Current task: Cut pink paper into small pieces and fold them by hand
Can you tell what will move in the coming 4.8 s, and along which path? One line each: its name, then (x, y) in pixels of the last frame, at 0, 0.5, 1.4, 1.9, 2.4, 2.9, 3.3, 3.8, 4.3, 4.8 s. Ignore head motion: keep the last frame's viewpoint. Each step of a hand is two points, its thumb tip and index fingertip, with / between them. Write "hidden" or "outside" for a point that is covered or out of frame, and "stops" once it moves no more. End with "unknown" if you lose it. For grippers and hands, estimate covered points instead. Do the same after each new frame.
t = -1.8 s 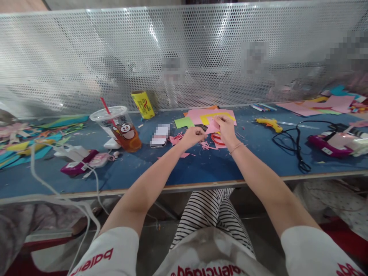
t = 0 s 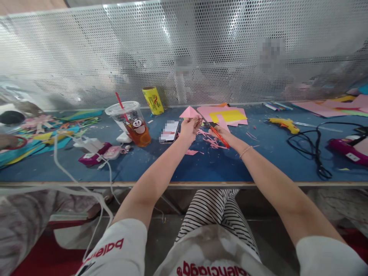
small pink paper piece: (190, 113) (189, 113) (188, 113) (188, 113) (190, 113) (194, 114) (205, 121) (207, 123) (209, 120) (205, 121)
left hand: (199, 116)/(194, 119) (198, 115)/(194, 118) (198, 115)/(195, 118) (197, 114)/(195, 117) (199, 116)/(199, 117) (203, 118)/(201, 119) (211, 126)/(211, 128) (211, 128)/(213, 129) (212, 124)/(214, 122) (208, 126)/(209, 122)

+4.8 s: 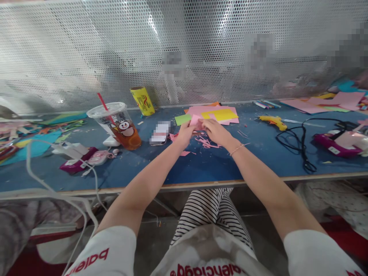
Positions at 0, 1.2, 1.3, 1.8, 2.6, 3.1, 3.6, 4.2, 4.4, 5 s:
small pink paper piece: (196, 121) (201, 122) (202, 122) (202, 125) stops
left hand: (199, 126)/(200, 122) (198, 126)/(198, 123) (199, 128)/(200, 123) (197, 127)/(198, 126) (202, 126)/(199, 122) (202, 127)/(199, 122) (205, 128)/(203, 126) (204, 125)/(201, 130) (201, 124)/(196, 129) (203, 125)/(201, 128)
right hand: (206, 130)/(202, 131) (207, 126)/(205, 122) (207, 126)/(206, 122) (210, 125)/(206, 123) (206, 125)/(206, 119) (206, 126)/(205, 120) (205, 124)/(205, 123) (206, 124)/(206, 124) (212, 119)/(213, 119) (207, 123)/(209, 122)

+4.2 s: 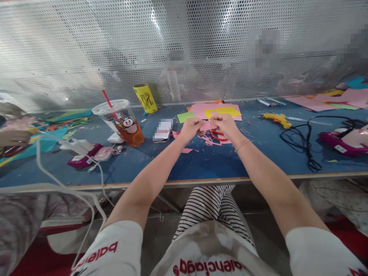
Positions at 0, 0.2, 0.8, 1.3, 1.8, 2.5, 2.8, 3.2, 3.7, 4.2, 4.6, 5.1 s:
small pink paper piece: (207, 125) (205, 124) (207, 123) (206, 126) (207, 126) (201, 120) (192, 115) (190, 114) (188, 112) (186, 112) (188, 112) (190, 110)
scissors with red and yellow handles: (216, 134) (216, 134) (216, 134) (216, 134) (216, 134) (216, 134) (214, 131) (214, 131) (212, 122) (205, 128) (205, 126) (207, 122)
left hand: (207, 122)/(204, 127) (204, 121)/(199, 126) (206, 122)/(203, 125) (207, 122)/(206, 126) (209, 124)/(206, 128) (200, 119)/(200, 123) (192, 120)/(191, 115) (195, 117)/(193, 114) (192, 114)/(189, 112) (191, 113)/(189, 112) (193, 113)/(191, 113) (194, 113)/(193, 112)
right hand: (209, 121)/(209, 121) (215, 116)/(216, 116) (209, 120)/(212, 120) (210, 120)/(209, 121) (210, 120)/(209, 121) (215, 122)/(216, 127) (216, 136)/(218, 132) (215, 134)/(219, 134) (206, 121)/(208, 126) (199, 129)/(204, 132) (199, 126)/(204, 132) (203, 121)/(207, 130)

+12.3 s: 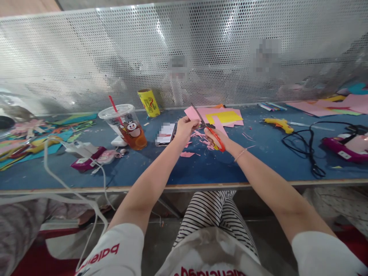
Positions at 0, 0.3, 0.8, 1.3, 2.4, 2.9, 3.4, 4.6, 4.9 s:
small pink paper piece: (192, 114) (192, 114) (194, 115) (195, 115) (194, 115) (198, 123) (201, 121) (203, 122) (204, 122)
scissors with red and yellow handles: (209, 132) (209, 132) (209, 131) (209, 130) (208, 130) (216, 123) (222, 118) stops
right hand: (203, 129)/(206, 138) (202, 129)/(208, 138) (203, 128)/(206, 138) (204, 127)/(207, 137) (203, 128)/(209, 137) (206, 124)/(210, 130) (207, 126)/(215, 123) (211, 124)/(217, 121) (212, 123)/(218, 122)

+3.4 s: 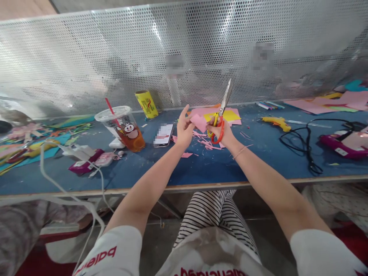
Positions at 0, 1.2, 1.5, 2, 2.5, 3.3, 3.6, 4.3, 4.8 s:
small pink paper piece: (198, 122) (200, 123) (202, 123) (201, 122) (187, 117) (185, 117) (186, 116) (189, 117) (191, 118)
scissors with red and yellow handles: (219, 118) (221, 118) (221, 117) (222, 117) (208, 130) (205, 131) (204, 131) (206, 132) (208, 129)
right hand: (205, 127)/(212, 123) (209, 124)/(215, 121) (209, 123)/(215, 122) (209, 123)/(216, 122) (202, 129)/(207, 134) (198, 131)/(202, 137) (197, 132)/(203, 138) (199, 130)/(203, 139) (202, 125)/(205, 136)

